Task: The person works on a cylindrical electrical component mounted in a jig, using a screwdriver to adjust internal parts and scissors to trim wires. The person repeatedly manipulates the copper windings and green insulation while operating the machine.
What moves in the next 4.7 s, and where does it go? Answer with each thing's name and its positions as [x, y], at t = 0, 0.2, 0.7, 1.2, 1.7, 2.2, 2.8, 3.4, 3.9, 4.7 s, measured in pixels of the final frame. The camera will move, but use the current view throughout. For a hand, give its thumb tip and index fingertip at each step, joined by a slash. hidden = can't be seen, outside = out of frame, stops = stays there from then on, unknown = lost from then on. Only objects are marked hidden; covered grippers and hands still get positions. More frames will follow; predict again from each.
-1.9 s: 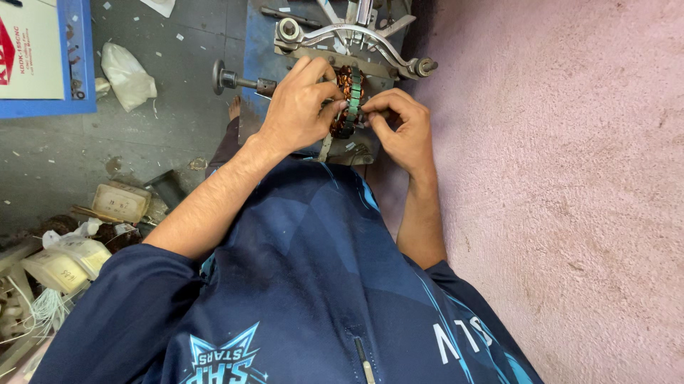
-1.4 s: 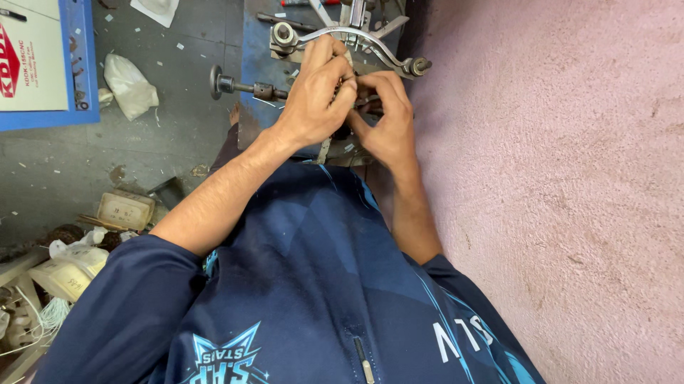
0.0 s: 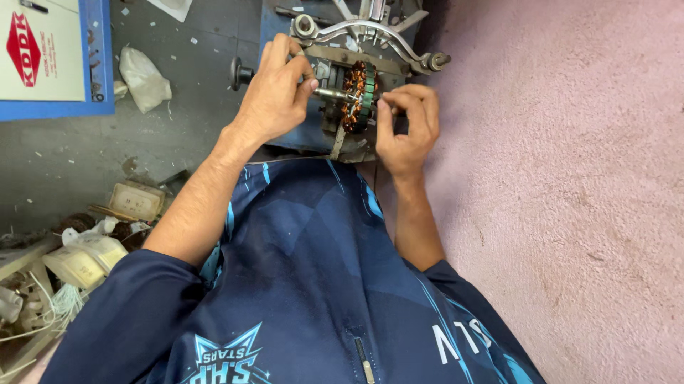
copper-wound stator with green insulation: [360, 96] [358, 96] [358, 96] [358, 96] [335, 95] [350, 94] [349, 96] [351, 96] stops
thin white sleeved wire: hidden hidden hidden hidden hidden [306, 87] [306, 88] [320, 87] [338, 91] [336, 89]
left hand: [314, 84]/[307, 79] [311, 84]/[303, 74] [302, 82]/[297, 74] [304, 87]/[301, 80] [303, 82]/[301, 76] [301, 81]/[299, 75] [301, 83]/[298, 78] [309, 77]/[304, 65] [328, 74]/[320, 57] [314, 84]/[310, 78]
right hand: [382, 99]/[386, 95] [297, 155]/[296, 138] [286, 111]/[288, 112] [297, 129]/[296, 118] [299, 96]/[305, 78] [314, 92]/[316, 85] [311, 92]/[314, 85] [339, 92]/[338, 85] [343, 93]/[347, 80] [349, 94]/[353, 91]

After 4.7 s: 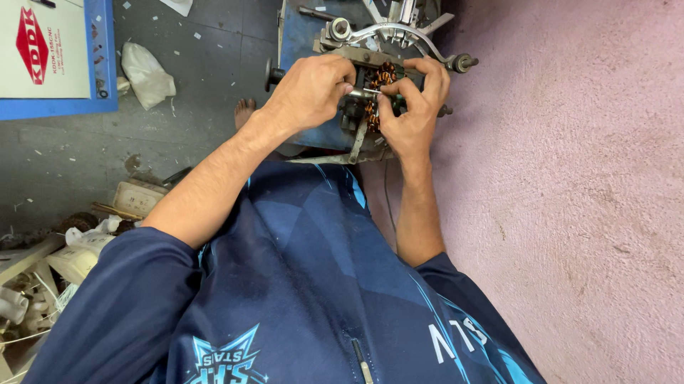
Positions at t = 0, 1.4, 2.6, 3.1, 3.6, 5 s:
copper-wound stator with green insulation: [385, 96] [390, 101] [397, 97] stops
thin white sleeved wire: [371, 92] [394, 86] [399, 95] [398, 94] [403, 94] [392, 95]
left hand: [351, 88]/[348, 82] [387, 87]/[402, 73] [392, 95]/[384, 93] [382, 93]/[387, 92] [389, 89]/[387, 86] [381, 91]/[386, 85]
right hand: [382, 97]/[387, 94] [390, 86]/[401, 81] [407, 94]/[422, 84] [409, 101]/[424, 85] [415, 100]/[418, 95] [410, 97]/[419, 86]

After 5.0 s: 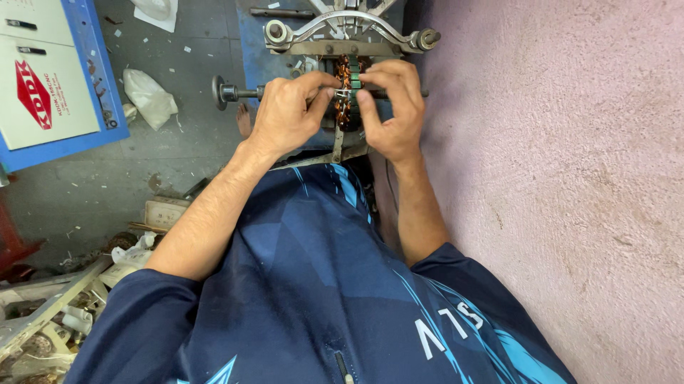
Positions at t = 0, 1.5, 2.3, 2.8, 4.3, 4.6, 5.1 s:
thin white sleeved wire: [342, 92] [355, 86] [352, 85] [350, 82] [357, 87] stops
left hand: [328, 90]/[334, 82] [340, 103]/[348, 77] [341, 81]/[340, 76] [339, 81]/[339, 75] [341, 90]/[340, 81] [338, 91]/[338, 82] [336, 93]/[334, 87]
right hand: [360, 92]/[366, 79] [365, 96]/[380, 62] [365, 94]/[374, 83] [352, 101]/[363, 73] [367, 86]/[377, 80] stops

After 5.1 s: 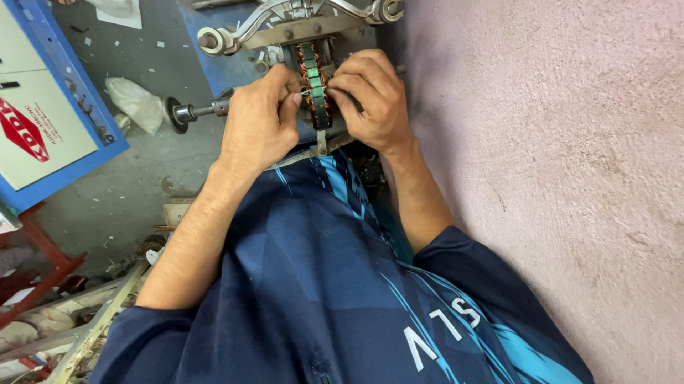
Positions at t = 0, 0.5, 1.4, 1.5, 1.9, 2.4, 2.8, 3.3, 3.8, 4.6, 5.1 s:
copper-wound stator with green insulation: [314, 85] [315, 84] [307, 89] [306, 88] [292, 93] [295, 99] [296, 101] [295, 95] [294, 106] [300, 99] [304, 101]
thin white sleeved wire: [314, 89] [304, 93] [297, 95] [285, 96] [283, 98] [290, 95] [300, 93] [310, 90] hidden hidden [302, 93]
left hand: [294, 98]/[290, 92] [295, 98]/[289, 91] [287, 103]/[265, 88] [275, 100]/[268, 99] [268, 102]/[264, 99] [258, 75]/[250, 68] [267, 68]/[253, 48] [304, 107]/[288, 101] [289, 117]/[278, 75] [322, 133]/[300, 102] [294, 117]/[278, 99]
right hand: [329, 88]/[334, 82] [330, 86]/[336, 78] [295, 103]/[293, 88] [291, 98]/[292, 89] [286, 103]/[285, 91] [291, 104]/[291, 92] [293, 95]/[295, 86] [295, 92]/[294, 84] [302, 84]/[294, 78] [317, 81]/[305, 74] [339, 94]/[334, 89]

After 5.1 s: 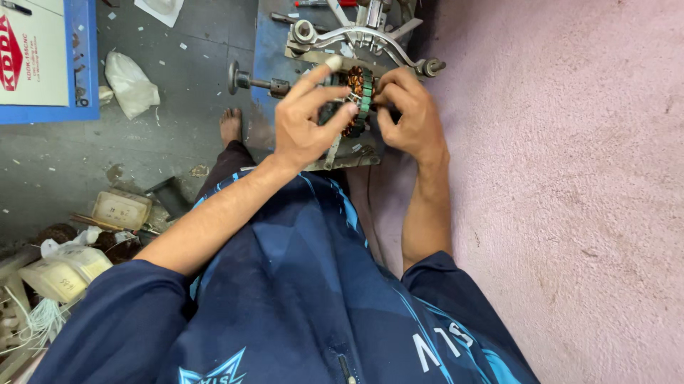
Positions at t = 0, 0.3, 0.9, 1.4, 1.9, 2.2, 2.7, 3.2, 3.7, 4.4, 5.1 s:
copper-wound stator with green insulation: [358, 100] [363, 102] [368, 99] [368, 98] [368, 96] [366, 96] [358, 95] [356, 91] [357, 86] [358, 60] [361, 72]
right hand: [382, 108]/[383, 101] [383, 108]/[383, 102] [372, 122]/[384, 103] [366, 128]/[383, 101] [354, 129]/[382, 98] [354, 126]/[374, 101] [365, 100]/[374, 84] [353, 91]/[372, 83] [351, 87]/[369, 82] [351, 69]/[369, 38] [357, 74]/[375, 66]

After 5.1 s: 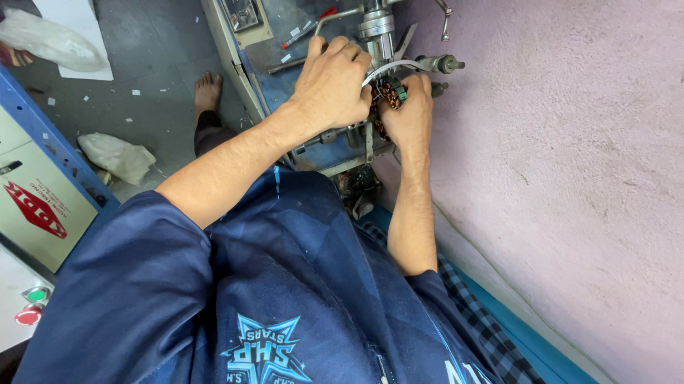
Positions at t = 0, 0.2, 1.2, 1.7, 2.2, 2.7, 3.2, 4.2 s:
copper-wound stator with green insulation: [389, 98] [391, 98] [390, 90] [385, 113] [385, 120] [380, 125] [381, 126] [386, 114]
left hand: [364, 91]/[360, 62] [366, 87]/[364, 60] [301, 168]/[305, 163] [252, 119]/[252, 113] outside outside outside [232, 24]/[216, 18]
right hand: [386, 101]/[400, 88] [385, 100]/[400, 89] [383, 94]/[404, 78] [380, 119]/[386, 117] [381, 120]/[374, 124] [376, 124]/[370, 127] [376, 127]/[368, 133] [381, 116]/[384, 117]

